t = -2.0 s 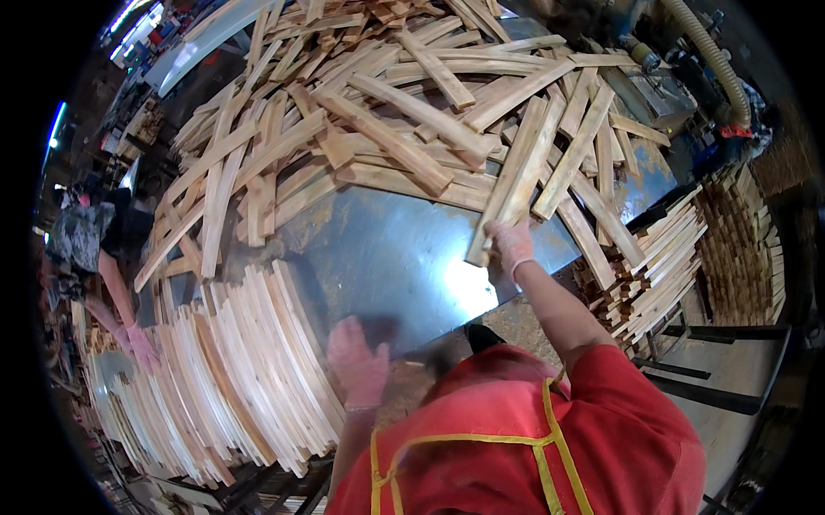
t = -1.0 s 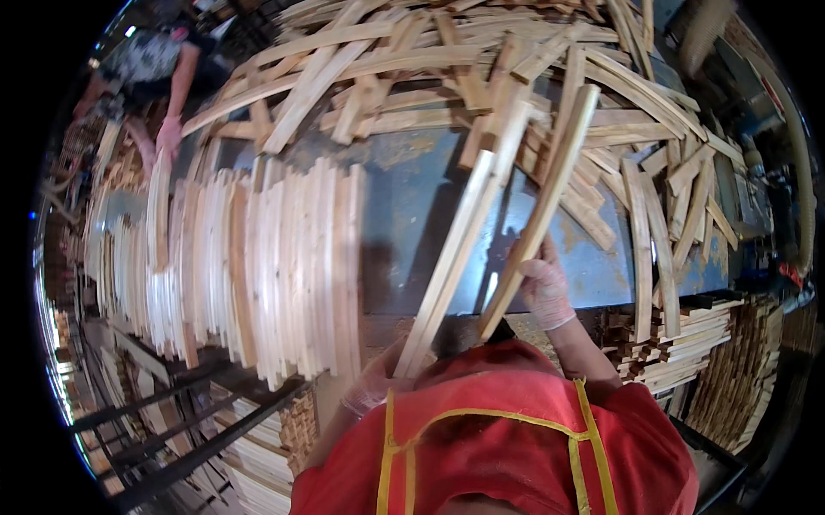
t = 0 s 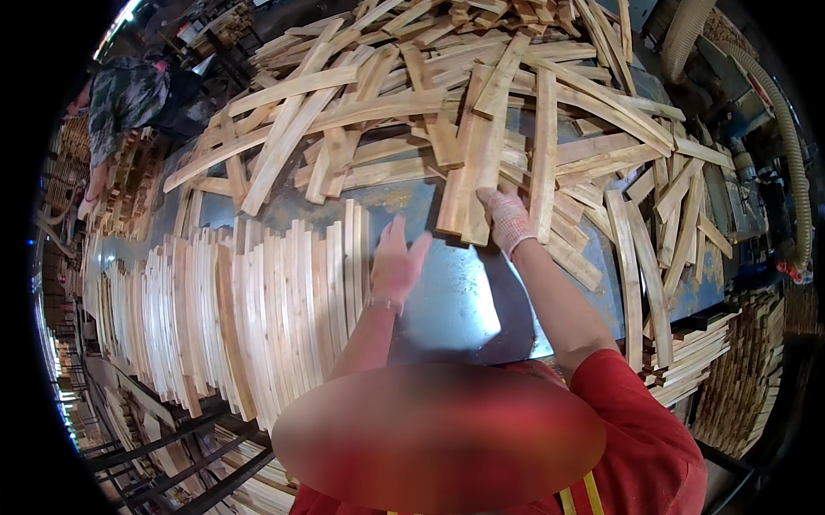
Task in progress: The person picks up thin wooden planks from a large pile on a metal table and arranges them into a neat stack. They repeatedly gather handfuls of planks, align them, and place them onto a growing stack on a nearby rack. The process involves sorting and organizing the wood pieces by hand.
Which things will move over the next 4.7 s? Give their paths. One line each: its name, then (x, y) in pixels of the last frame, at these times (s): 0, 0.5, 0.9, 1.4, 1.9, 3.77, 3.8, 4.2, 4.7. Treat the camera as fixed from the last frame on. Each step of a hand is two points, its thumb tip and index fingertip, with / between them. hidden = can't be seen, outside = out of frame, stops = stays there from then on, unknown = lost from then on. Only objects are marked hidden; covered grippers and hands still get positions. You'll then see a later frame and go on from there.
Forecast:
pair of tan wooden planks: (474, 161) (464, 277) (384, 295) (365, 306) (365, 306) hidden hidden hidden hidden
thin wooden plank: (544, 154) (544, 154) (544, 154) (503, 196) (462, 238) (418, 305) (412, 309) hidden hidden
yellowish wooden plank: (603, 98) (603, 98) (603, 98) (603, 98) (575, 106) (441, 331) (433, 338) hidden hidden
tan wooden plank: (554, 245) (554, 245) (554, 245) (554, 245) (554, 245) (554, 245) (554, 245) (496, 220) (457, 291)
pale yellow wooden plank: hidden hidden hidden (606, 264) (606, 264) (606, 264) (606, 264) (606, 264) (582, 263)
left hand: (424, 242)/(404, 227) (452, 398)/(438, 399) (415, 397)/(385, 371) (456, 359)/(428, 326) (456, 339)/(432, 308) (442, 361)/(423, 341) (439, 360)/(418, 342) (453, 367)/(427, 338) (464, 358)/(445, 327)
right hand: (479, 191)/(482, 185) (472, 338)/(479, 303) (387, 356)/(397, 332) (508, 280)/(520, 255) (567, 162)/(577, 152) (455, 369)/(462, 327) (445, 360)/(455, 324) (506, 273)/(521, 246) (571, 260)/(597, 235)

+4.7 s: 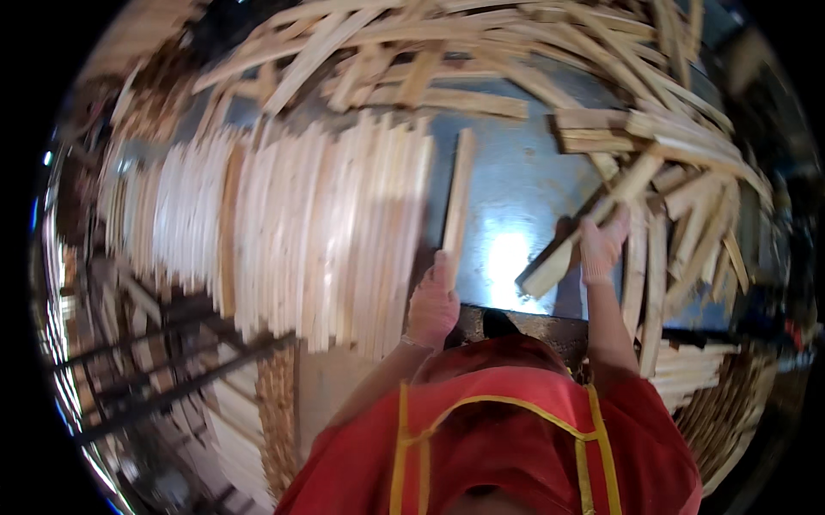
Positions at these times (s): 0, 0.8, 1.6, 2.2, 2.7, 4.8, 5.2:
wide bundle of aligned planks: hidden (384, 242) (434, 214) (385, 249) (379, 237) (259, 458) (226, 409)
left hand: (451, 294)/(440, 256) (330, 325)/(348, 319) (401, 225)/(375, 205) (347, 256)/(323, 214) (319, 257)/(308, 234) (303, 500)/(287, 498) (253, 445)/(249, 444)
right hand: (586, 223)/(618, 206) (450, 235)/(465, 206) (491, 187)/(500, 171) (467, 221)/(475, 185) (468, 246)/(479, 216) (288, 427)/(284, 416) (227, 379)/(234, 368)

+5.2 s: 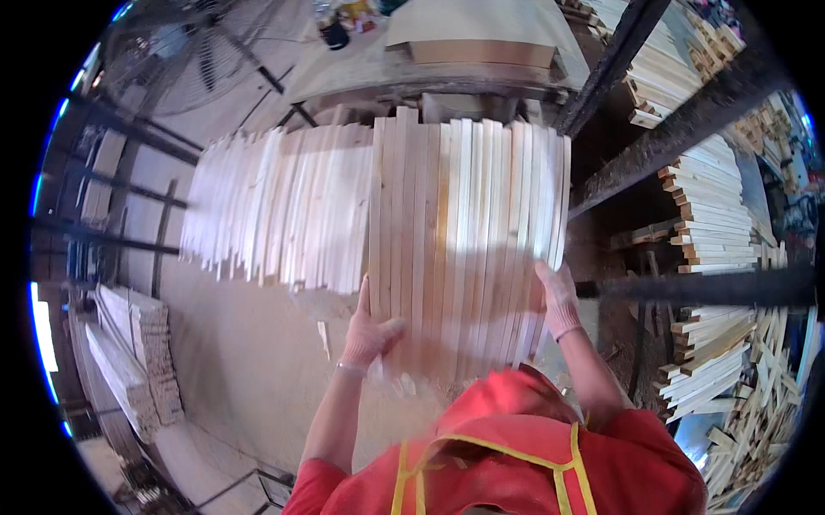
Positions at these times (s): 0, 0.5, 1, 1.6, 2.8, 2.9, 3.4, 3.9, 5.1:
wide bundle of aligned planks: (464, 251) (472, 212) (471, 207) (455, 207) (466, 209) stops
left hand: (403, 323)/(370, 281) (424, 260)/(395, 240) (425, 249)/(404, 233) (396, 277)/(391, 258) (545, 213)/(537, 190) (544, 213)/(537, 191) (544, 212)/(535, 189) (540, 219)/(532, 196) (474, 279)/(470, 255)
right hand: (536, 264)/(536, 260) (529, 233)/(553, 229) (452, 220)/(483, 215) (523, 223)/(535, 225) (509, 391)/(525, 376) (515, 394)/(529, 382) (498, 396)/(509, 386) (536, 244)/(548, 242) (552, 206)/(564, 221)

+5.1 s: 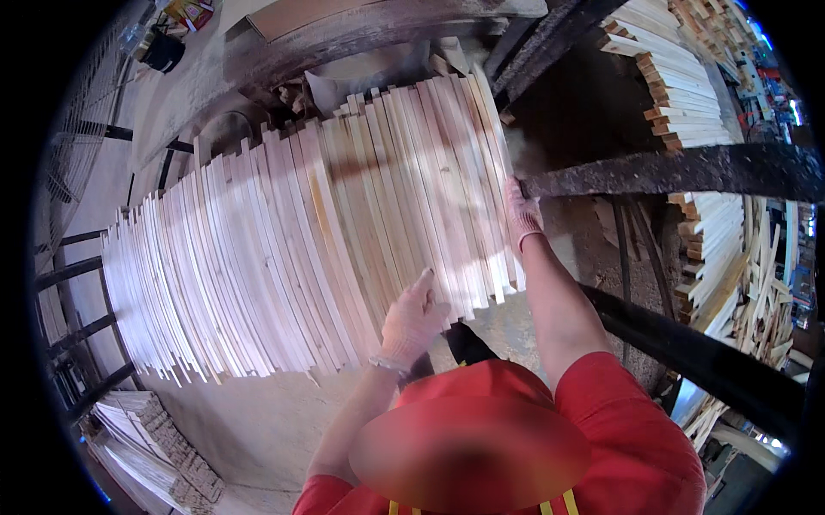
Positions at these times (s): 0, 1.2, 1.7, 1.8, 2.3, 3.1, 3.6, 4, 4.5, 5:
whitish wooden plank: hidden (715, 345) (715, 345) (719, 344) (710, 360) (703, 318) (712, 344) stops
pair of thin wooden planks: hidden hidden hidden hidden hidden hidden (664, 432) (670, 426) (687, 413) (698, 353)
left hand: (443, 308)/(429, 273) (551, 413)/(564, 391) (674, 378)/(689, 360) (685, 360)/(701, 342) (676, 383)/(679, 362) (665, 342)/(684, 321) (675, 372)/(692, 358) (668, 403)/(679, 391) (669, 422)/(672, 408) (682, 370)/(688, 352)
right hand: (513, 175)/(528, 183) (595, 445)/(601, 434) (635, 440)/(639, 430) (646, 437)/(650, 426) (705, 400)/(709, 389) (726, 373)/(724, 373) (649, 448)/(659, 449) (648, 451)/(661, 445) (667, 453)/(671, 436) (673, 401)/(673, 381)

